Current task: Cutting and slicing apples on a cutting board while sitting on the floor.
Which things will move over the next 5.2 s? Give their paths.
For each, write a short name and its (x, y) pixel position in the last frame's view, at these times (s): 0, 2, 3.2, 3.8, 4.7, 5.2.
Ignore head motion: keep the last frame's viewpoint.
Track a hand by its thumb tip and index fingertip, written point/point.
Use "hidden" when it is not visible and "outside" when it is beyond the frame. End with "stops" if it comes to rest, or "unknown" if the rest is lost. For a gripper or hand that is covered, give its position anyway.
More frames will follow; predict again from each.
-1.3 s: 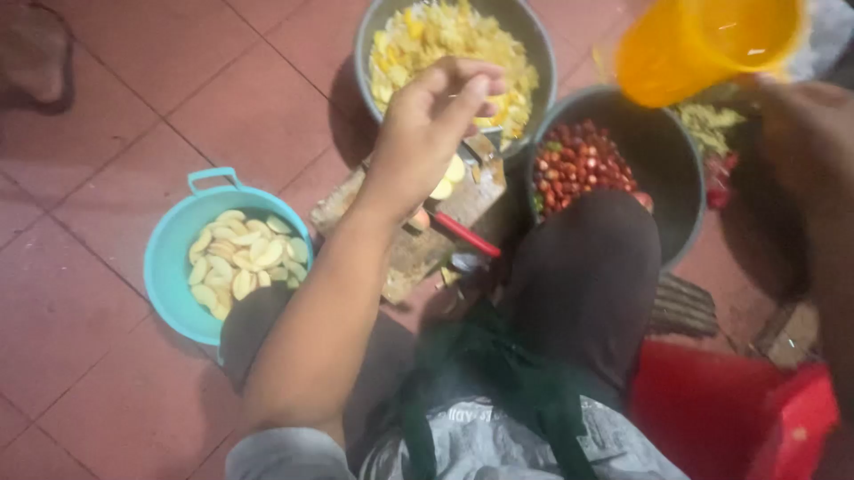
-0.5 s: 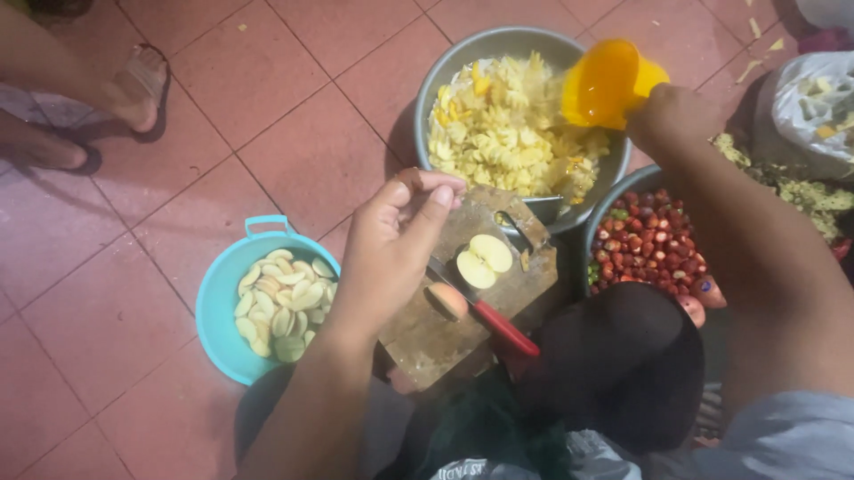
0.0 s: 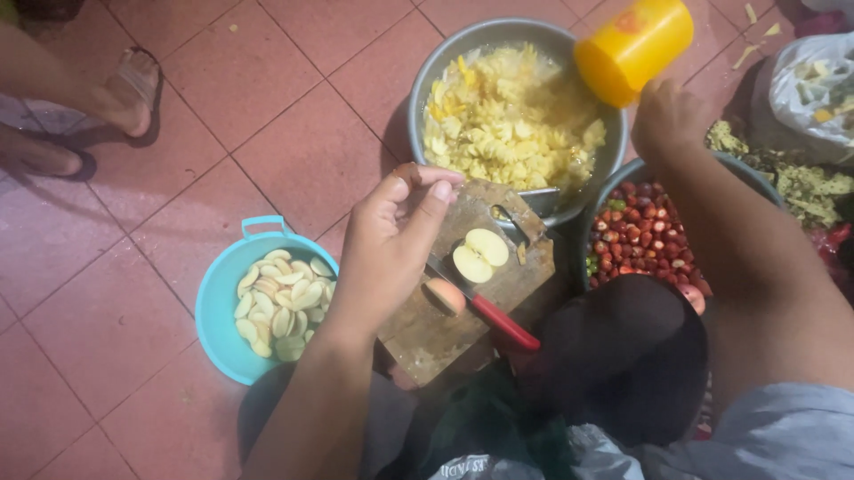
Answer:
left hand: (446, 188)/(459, 181) (348, 220)/(364, 202) (487, 142)/(492, 120) (466, 113)/(463, 86) (470, 138)/(470, 106) (460, 142)/(461, 115)

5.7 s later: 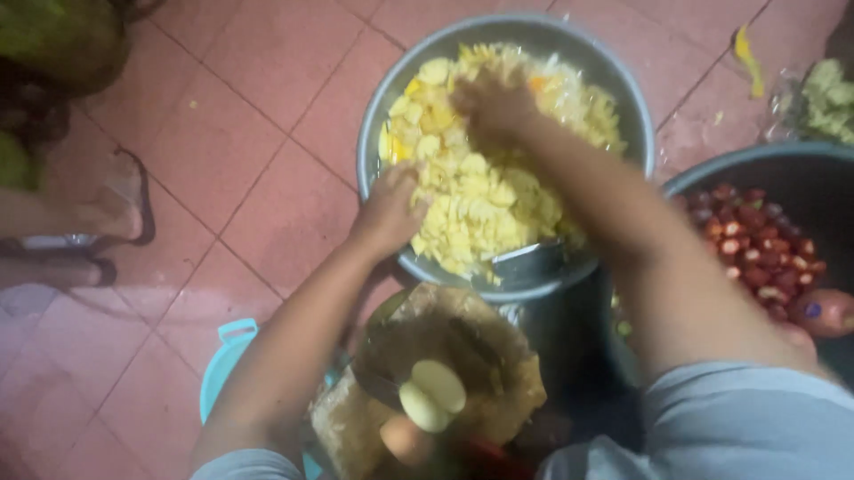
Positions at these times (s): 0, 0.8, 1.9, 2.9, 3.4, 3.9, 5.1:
red-handled kitchen knife: (460, 447) (460, 447) (460, 447) (434, 370) (465, 356) (469, 357) (442, 415)
red-skinned apple quarter: (403, 439) (403, 439) (403, 439) outside (396, 462) (397, 461) outside
left hand: (428, 198)/(421, 163) (463, 239)/(487, 208) (439, 233)/(438, 180) outside (415, 476)/(377, 457) (418, 478)/(383, 461) outside/(335, 461)
right hand: (469, 119)/(455, 86) (564, 200)/(552, 150) (536, 175)/(529, 128) outside outside/(464, 461) outside outside

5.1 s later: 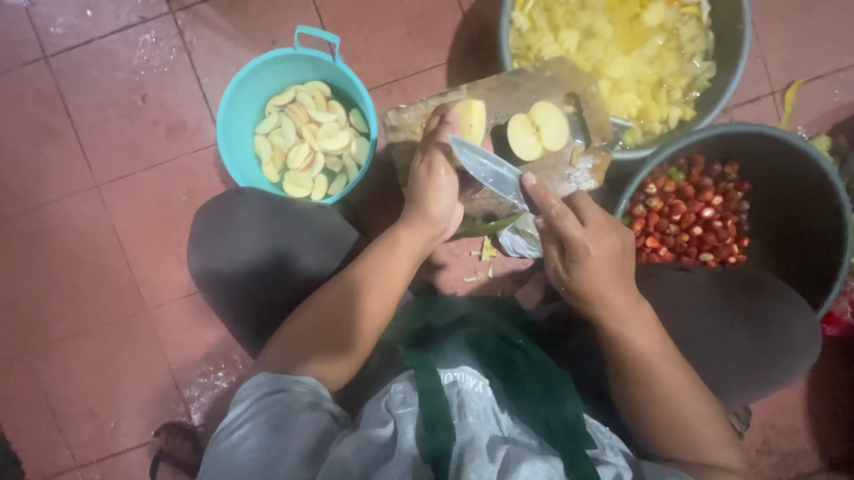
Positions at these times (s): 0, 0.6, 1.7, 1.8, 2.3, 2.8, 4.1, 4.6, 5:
red-handled kitchen knife: (499, 177) (499, 177) (500, 167) (500, 162) (513, 149) (597, 174) (514, 174) (506, 173) (515, 169)
red-skinned apple quarter: (467, 123) (502, 140) (503, 152) (507, 156) (513, 181) (474, 145) (484, 156) stops
left hand: (448, 118)/(467, 106) (481, 132)/(504, 149) (497, 157)/(504, 147) (500, 160)/(503, 141) (500, 157)/(510, 149) (487, 149)/(463, 131) (491, 175)/(481, 143) stops
right hand: (539, 216)/(529, 172) (533, 217)/(527, 164) (533, 210)/(530, 161) (533, 206)/(532, 160) (539, 202)/(537, 162) (605, 221)/(605, 225) (529, 221)/(546, 221) (530, 216)/(538, 207) (535, 210)/(548, 212)

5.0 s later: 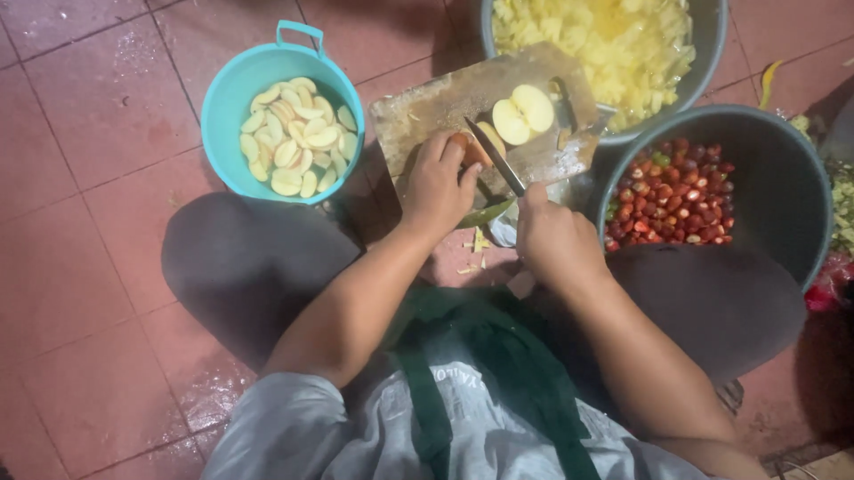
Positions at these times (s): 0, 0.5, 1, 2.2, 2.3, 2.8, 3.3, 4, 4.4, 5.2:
red-handled kitchen knife: (502, 165) (494, 184) (497, 168) (510, 166) (495, 177) (491, 180) (484, 184) (534, 148) (541, 138) (533, 134)
red-skinned apple quarter: (471, 148) (471, 148) (469, 146) (469, 167) (461, 163) (455, 168) (456, 170) (477, 148) (408, 136) (281, 114)
left hand: (478, 169)/(467, 140) (477, 169)/(464, 143) (472, 169)/(463, 143) (473, 158)/(455, 151) (475, 165)/(457, 153) (462, 170)/(447, 161) (465, 168)/(448, 165) (503, 160)/(466, 119) (489, 162)/(488, 119) (351, 93)/(305, 74)
right hand: (524, 205)/(537, 206) (519, 217)/(525, 208) (522, 213)/(530, 208) (524, 205)/(537, 207) (516, 214)/(528, 214) (512, 221)/(524, 220) (507, 230)/(515, 227) (548, 193)/(562, 198) (553, 189)/(564, 192) (548, 185)/(560, 190)

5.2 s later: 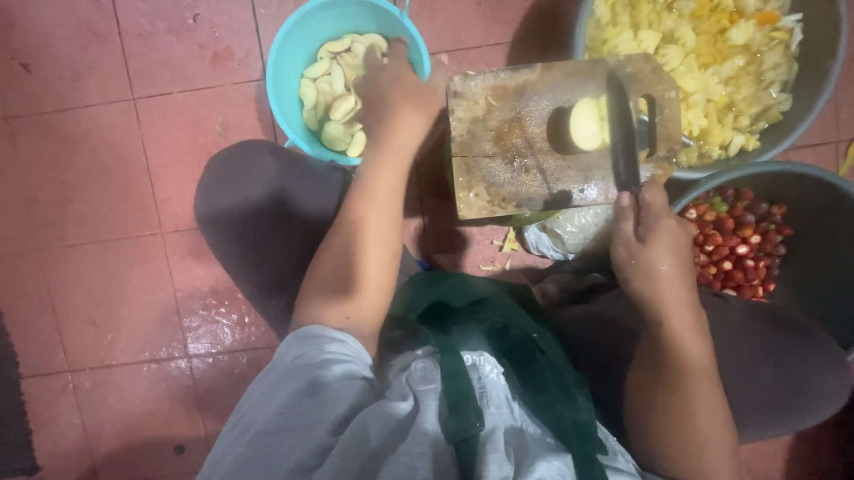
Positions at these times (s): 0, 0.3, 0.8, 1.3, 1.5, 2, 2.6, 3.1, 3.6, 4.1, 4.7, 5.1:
red-handled kitchen knife: (623, 140) (688, 125) (697, 126) (612, 140) (609, 143) (619, 141) (601, 149) (585, 170) (623, 142) (612, 148) (548, 173) (553, 151)
apple half: (594, 123) (594, 123) (618, 119) (572, 144) (568, 141) (575, 130) (576, 137) (576, 133) (557, 142) (561, 137) (544, 128) (562, 146)
left hand: (444, 58)/(404, 28) (586, 150)/(585, 106) (614, 154)/(627, 105) (584, 170)/(573, 131) (576, 165)/(561, 115) (572, 153)/(582, 124) (567, 160)/(581, 133) (572, 159)/(588, 135) (571, 160)/(574, 110) (564, 126)/(587, 115) (533, 86)/(561, 108) (551, 115)/(573, 133)
right hand: (625, 196)/(635, 204) (666, 186)/(668, 202) (670, 188)/(676, 189) (611, 194)/(628, 200) (607, 196)/(624, 202) (615, 192)/(630, 201) (615, 206)/(625, 210) (606, 211)/(608, 203) (616, 192)/(629, 193) (613, 182)/(629, 137) (576, 201)/(587, 147) (579, 195)/(596, 149)

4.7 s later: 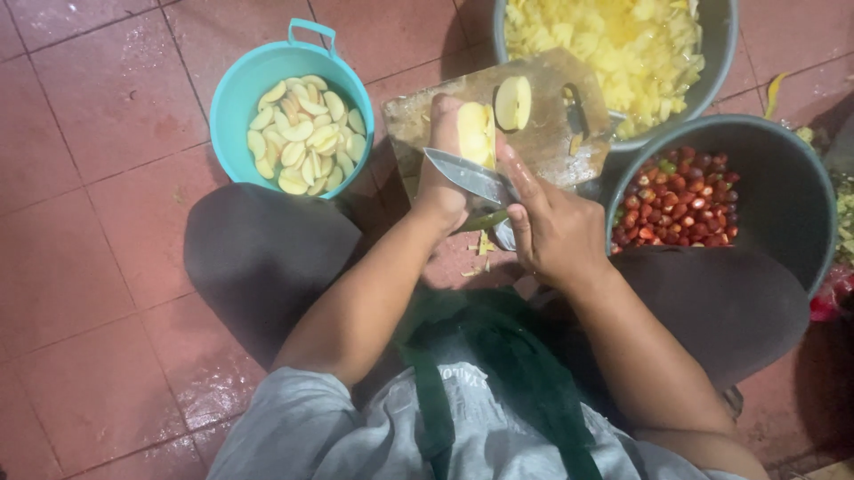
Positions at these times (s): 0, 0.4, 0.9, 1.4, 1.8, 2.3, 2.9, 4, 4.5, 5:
red-handled kitchen knife: (476, 180) (479, 158) (482, 156) (550, 154) (569, 189) (508, 173) (504, 166) (543, 150) (517, 172) (557, 142)
apple half: (475, 136) (497, 149) (494, 147) (502, 160) (492, 146) (507, 153) (504, 165) (511, 177) (518, 190) (508, 181)
left hand: (448, 102)/(480, 117) (472, 125)/(499, 136) (465, 119)/(487, 121) (476, 120)/(500, 130) (470, 110)/(493, 123) (490, 127)/(503, 138) (480, 134)/(501, 144) (494, 135)/(515, 149) (501, 150)/(513, 145) (500, 146)/(518, 157)
right hand: (508, 201)/(505, 149) (512, 194)/(516, 149) (521, 190)/(519, 141) (582, 188)/(535, 172) (615, 217)/(579, 185) (539, 201)/(543, 155) (533, 194)/(532, 150) (581, 184)/(546, 154) (546, 200)/(551, 150) (594, 173)/(569, 169)

